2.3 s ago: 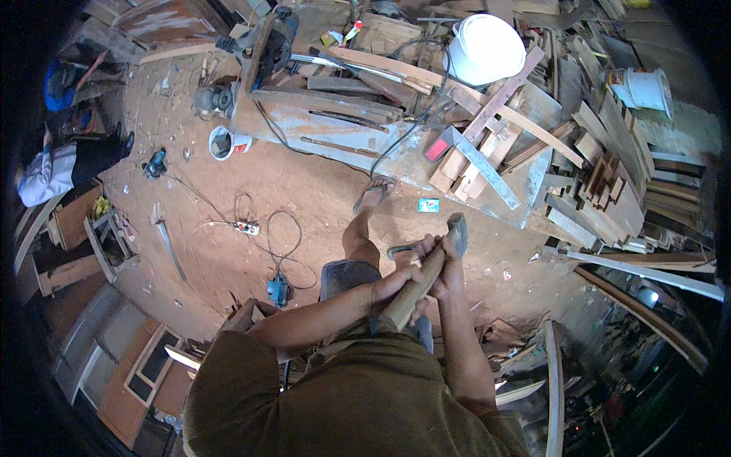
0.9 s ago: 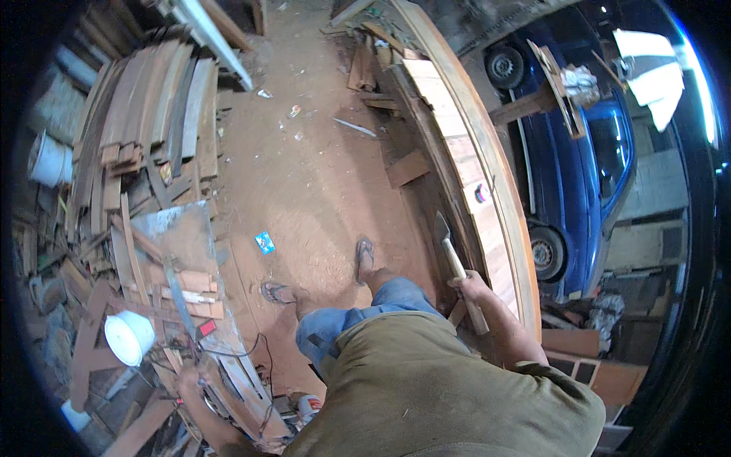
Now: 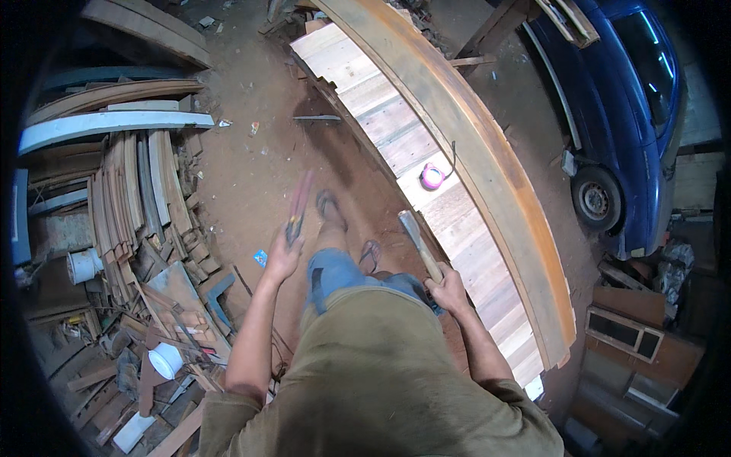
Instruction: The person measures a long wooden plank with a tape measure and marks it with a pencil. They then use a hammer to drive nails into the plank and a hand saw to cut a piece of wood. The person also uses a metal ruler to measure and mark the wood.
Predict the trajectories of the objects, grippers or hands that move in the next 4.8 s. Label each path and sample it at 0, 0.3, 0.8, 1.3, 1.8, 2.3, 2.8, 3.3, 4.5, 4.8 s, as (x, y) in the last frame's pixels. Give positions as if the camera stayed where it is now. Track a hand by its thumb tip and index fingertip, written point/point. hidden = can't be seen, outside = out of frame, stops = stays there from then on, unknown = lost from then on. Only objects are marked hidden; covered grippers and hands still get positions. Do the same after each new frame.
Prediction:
hatchet with wooden handle: (425, 254) (442, 221) (452, 170) (444, 133) (445, 128) (447, 137) (447, 137) (436, 134) (485, 275) (496, 279)
red-handled pincers: (298, 208) (345, 121) (354, 68) stops
left hand: (300, 238)/(292, 224) (347, 148)/(335, 136) (357, 90)/(344, 82) (360, 93)/(351, 85) outside (438, 72)/(435, 77) (466, 106)/(460, 106) (424, 106)/(423, 81) (473, 185)/(484, 167) (455, 186)/(469, 172)
right hand: (428, 282)/(432, 273) (436, 240)/(440, 238) (439, 171)/(441, 174) (453, 137)/(463, 133) (465, 127)/(475, 123) (571, 222)/(562, 236) (519, 169)/(516, 167) (462, 190)/(456, 189) (483, 272)/(494, 271) (504, 294)/(511, 298)

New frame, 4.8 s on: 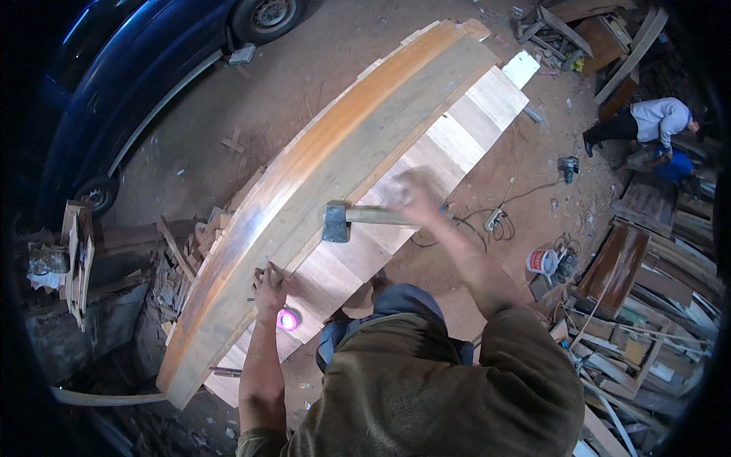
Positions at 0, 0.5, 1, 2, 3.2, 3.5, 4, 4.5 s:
red-handled pincers: (227, 372) (227, 372) (227, 372) (227, 372) (235, 366) (245, 345) (297, 352) (426, 257)
pink tape measure: (289, 319) (289, 319) (292, 310) (306, 298) (299, 302) (283, 315) stops
left hand: (287, 282)/(269, 265) (283, 290)/(258, 277) (304, 312)/(283, 297) (255, 376)/(255, 379) (243, 370)/(246, 369) (254, 358)/(254, 355) (288, 349)/(294, 350) (306, 348)/(316, 352)
right hand: (391, 202)/(396, 183) (524, 174)/(517, 178) (501, 164)/(495, 166) (392, 206)/(392, 207) (297, 310)/(296, 288) (312, 313)/(321, 290) (324, 345)/(311, 324) (431, 270)/(434, 274)

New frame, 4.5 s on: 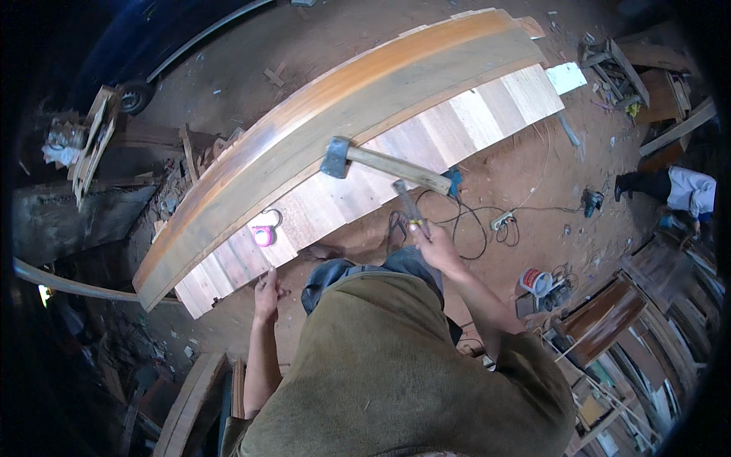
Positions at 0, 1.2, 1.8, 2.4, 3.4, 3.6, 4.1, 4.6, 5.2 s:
hatchet with wooden handle: (379, 163) (379, 163) (376, 169) (475, 157) (567, 124) (560, 128) (499, 158) (373, 206) (250, 305)
red-handled pincers: (411, 211) (429, 121) (434, 125) stops
left hand: (273, 270)/(282, 277) (315, 180)/(320, 192) (387, 166)/(369, 186) (475, 167)/(470, 174) (623, 211)/(613, 197) (564, 205)/(549, 197) (453, 251)/(462, 263) (348, 361)/(341, 357) (294, 355)/(298, 346)
right hand: (413, 227)/(416, 234) (444, 140)/(444, 124) (504, 144)/(502, 136) (520, 143)/(513, 149) (554, 98)/(554, 103) (541, 115)/(539, 118) (494, 168)/(487, 160) (381, 212)/(362, 195) (261, 305)/(247, 296)

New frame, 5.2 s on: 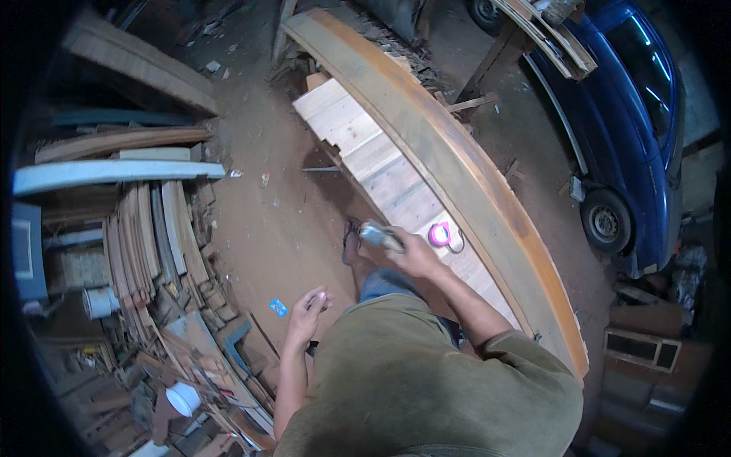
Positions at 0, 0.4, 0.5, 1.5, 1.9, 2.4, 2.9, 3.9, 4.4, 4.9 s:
hatchet with wooden handle: (388, 241) (304, 189) (312, 188) (396, 210) (400, 188) (397, 196) (377, 187) (465, 314) (447, 367) (499, 373)
pink tape measure: (439, 235) (439, 235) (439, 235) (439, 235) (439, 235) (439, 235) (439, 235) (446, 232) (444, 239) (501, 299)
left hand: (322, 294)/(325, 288) (299, 183)/(307, 188) (306, 183)/(314, 190) (370, 117)/(380, 105) (369, 117)/(380, 104) (382, 130)/(406, 111) (386, 130)/(414, 110) (437, 239)/(435, 215) (429, 244)/(433, 216) (478, 295)/(480, 276)
right hand: (389, 255)/(388, 229) (325, 210)/(321, 189) (331, 209)/(331, 194) (395, 217)/(405, 203) (389, 182)/(404, 173) (378, 187)/(392, 184) (369, 175)/(383, 178) (460, 312)/(470, 313) (442, 366)/(445, 368) (499, 364)/(509, 360)

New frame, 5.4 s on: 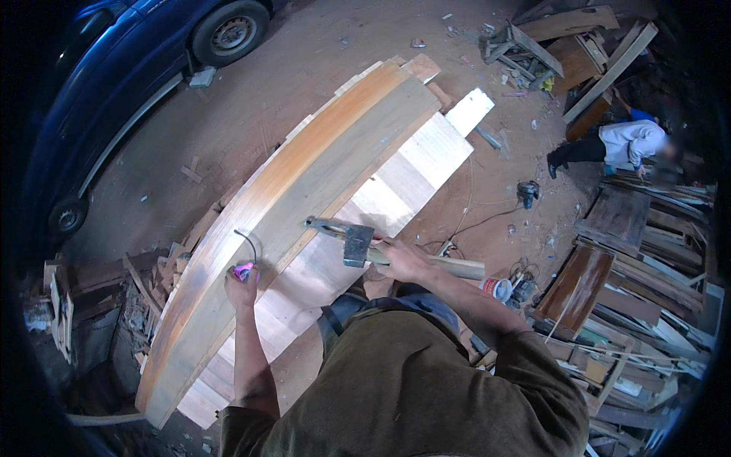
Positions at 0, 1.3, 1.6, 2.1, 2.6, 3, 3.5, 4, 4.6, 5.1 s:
hatchet with wooden handle: (397, 257) (412, 157) stops
red-handled pincers: (331, 227) (341, 233) (366, 214) (410, 150) (431, 160) (424, 177) (413, 199) (384, 245) (318, 295) (311, 302)
left hand: (255, 267)/(237, 267) (351, 237)/(340, 249) (374, 224)/(374, 229) (423, 188)/(417, 191) (379, 195)/(366, 199) (484, 113)/(482, 106) (601, 147)/(579, 84) (408, 326)/(408, 314) (366, 444)/(364, 441) (314, 449)/(314, 445)
right hand: (379, 267)/(375, 245) (406, 171)/(395, 169) (416, 181)/(405, 175) (415, 171)/(405, 168) (439, 169)/(424, 158) (442, 179)/(428, 170) (421, 198)/(408, 192) (400, 236)/(385, 228) (323, 278)/(309, 272) (246, 334)/(234, 326)

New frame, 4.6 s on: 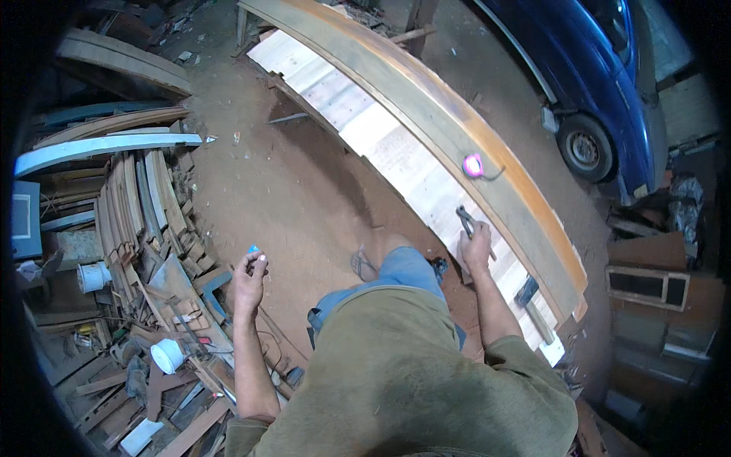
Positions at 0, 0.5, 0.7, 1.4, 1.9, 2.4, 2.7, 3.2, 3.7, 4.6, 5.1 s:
left hand: (264, 258)/(263, 254) (243, 182)/(243, 183) (219, 176)/(218, 179) (228, 100)/(228, 104) (225, 93)/(225, 97) (230, 97)/(229, 100) (234, 93)/(234, 96) (291, 28)/(290, 29) (332, 30)/(331, 23) stops
right hand: (467, 233)/(473, 221) (416, 145)/(425, 135) (391, 98)/(401, 91) outside outside outside outside outside outside outside outside

